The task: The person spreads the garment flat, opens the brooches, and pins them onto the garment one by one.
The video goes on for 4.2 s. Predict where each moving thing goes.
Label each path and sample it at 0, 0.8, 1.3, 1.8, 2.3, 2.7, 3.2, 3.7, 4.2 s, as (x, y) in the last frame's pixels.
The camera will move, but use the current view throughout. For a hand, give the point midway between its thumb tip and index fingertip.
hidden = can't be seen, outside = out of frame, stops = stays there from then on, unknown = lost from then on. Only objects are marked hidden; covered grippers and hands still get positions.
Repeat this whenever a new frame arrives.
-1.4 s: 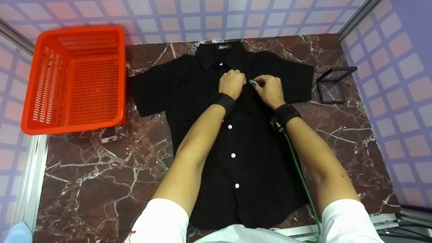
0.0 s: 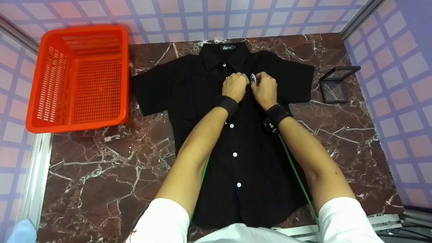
left hand: (244, 79) (245, 81) (243, 82) (234, 83) (234, 85) (233, 85) (230, 82) (180, 78) (173, 81)
right hand: (252, 76) (247, 78) (247, 75) (247, 75) (248, 76) (248, 77) (246, 80) (245, 84) (247, 84)

